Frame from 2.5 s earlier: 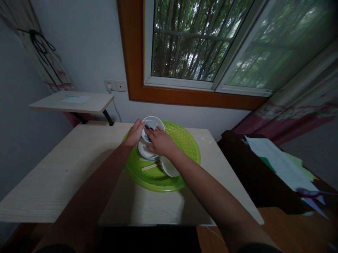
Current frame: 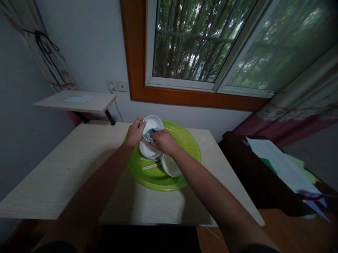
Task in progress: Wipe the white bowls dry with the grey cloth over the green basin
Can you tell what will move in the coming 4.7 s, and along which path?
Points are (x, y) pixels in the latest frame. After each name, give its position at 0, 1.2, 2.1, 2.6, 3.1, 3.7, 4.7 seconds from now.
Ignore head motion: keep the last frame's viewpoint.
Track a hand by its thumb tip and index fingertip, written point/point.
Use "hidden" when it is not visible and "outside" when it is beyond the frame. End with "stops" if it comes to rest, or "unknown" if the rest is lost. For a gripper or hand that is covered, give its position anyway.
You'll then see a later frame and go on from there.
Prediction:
right hand: (151, 144)/(152, 141) (151, 144)/(154, 139) (152, 144)/(148, 131) (151, 143)/(154, 140) (151, 145)/(147, 137) (152, 143)/(155, 138) (152, 144)/(148, 132)

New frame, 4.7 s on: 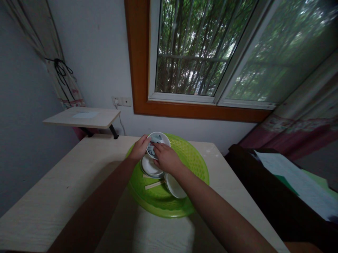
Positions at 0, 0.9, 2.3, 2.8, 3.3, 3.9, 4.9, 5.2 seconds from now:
right hand: (155, 160)/(151, 146) (155, 156)/(155, 154) (150, 163)/(148, 151) (154, 158)/(157, 146) (151, 161)/(152, 156) (154, 160)/(157, 153) (152, 160)/(153, 155) (157, 157)/(158, 153)

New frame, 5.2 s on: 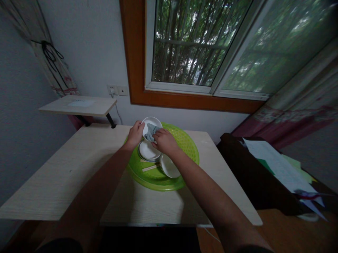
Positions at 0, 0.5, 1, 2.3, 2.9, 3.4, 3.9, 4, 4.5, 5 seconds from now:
white bowl: (152, 129) (152, 130) hidden (150, 126) (151, 131) (151, 130) (151, 129) (152, 129) (148, 132) (147, 135)
grey cloth: (151, 132) (150, 132) (151, 130) (151, 133) (157, 138) (157, 135) (156, 134) (156, 134) (145, 134) (148, 135)
right hand: (153, 143)/(154, 140) (152, 142)/(153, 141) (153, 139)/(153, 139) (154, 139)/(151, 138) (161, 142)/(156, 141) (162, 140)/(157, 138) (161, 139)/(156, 137) (160, 138)/(156, 137) (142, 140)/(141, 143) (151, 140)/(148, 137)

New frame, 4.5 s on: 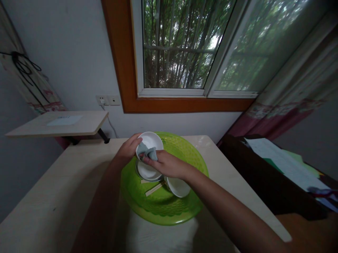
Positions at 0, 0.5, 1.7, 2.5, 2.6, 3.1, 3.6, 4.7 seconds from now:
white bowl: (149, 147) (148, 150) (149, 150) (148, 153) (147, 152) (150, 155) (150, 153) (149, 147)
grey cloth: (146, 152) (149, 150) (144, 164) (149, 154) (148, 154) (148, 153) (149, 152) (146, 162)
right hand: (144, 160)/(143, 162) (153, 156)/(149, 152) (143, 184)/(137, 163) (152, 151)/(158, 144) (154, 153)/(156, 149) (146, 166)/(143, 161) (151, 177)/(145, 156) (144, 178)/(141, 158)

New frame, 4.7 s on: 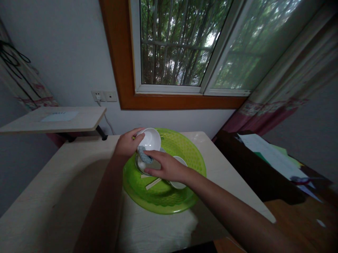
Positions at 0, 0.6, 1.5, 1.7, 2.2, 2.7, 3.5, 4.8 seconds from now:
grey cloth: (146, 157) (153, 153) (146, 155) (146, 155) (150, 153) (147, 154) (146, 144) (148, 152)
right hand: (145, 172)/(141, 153) (158, 163)/(154, 153) (145, 163)/(147, 160) (142, 165)/(145, 161) (154, 160)/(151, 159) (146, 165)/(147, 158) (146, 150)/(148, 141) (152, 153)/(152, 152)

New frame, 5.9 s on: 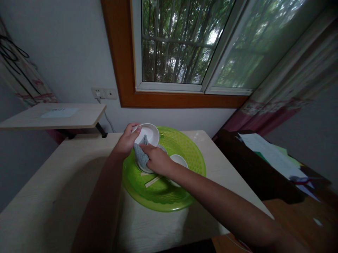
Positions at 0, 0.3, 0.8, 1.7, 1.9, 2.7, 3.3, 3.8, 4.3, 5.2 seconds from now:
white bowl: (146, 138) (144, 136) (141, 134) (149, 137) (151, 141) (150, 138) (148, 145) (153, 136) (151, 139) (155, 137)
grey cloth: (142, 153) (140, 154) (163, 139) (170, 138) (170, 137) (170, 139) (161, 139) (173, 137) (170, 138) (175, 136)
left hand: (140, 127)/(140, 126) (136, 125)/(136, 123) (132, 123)/(131, 122) (139, 141)/(141, 126) (139, 143)/(145, 129) (139, 140)/(141, 132) (136, 144)/(143, 137) (144, 139)/(141, 135) (139, 141)/(142, 134) (145, 140)/(143, 138)
right hand: (146, 157)/(137, 149) (146, 161)/(134, 149) (166, 142)/(160, 134) (153, 140)/(153, 141) (156, 141)/(155, 137) (154, 141)/(154, 140) (158, 143)/(155, 143) (157, 140)/(156, 141) (155, 142)/(155, 139) (159, 139)/(158, 139)

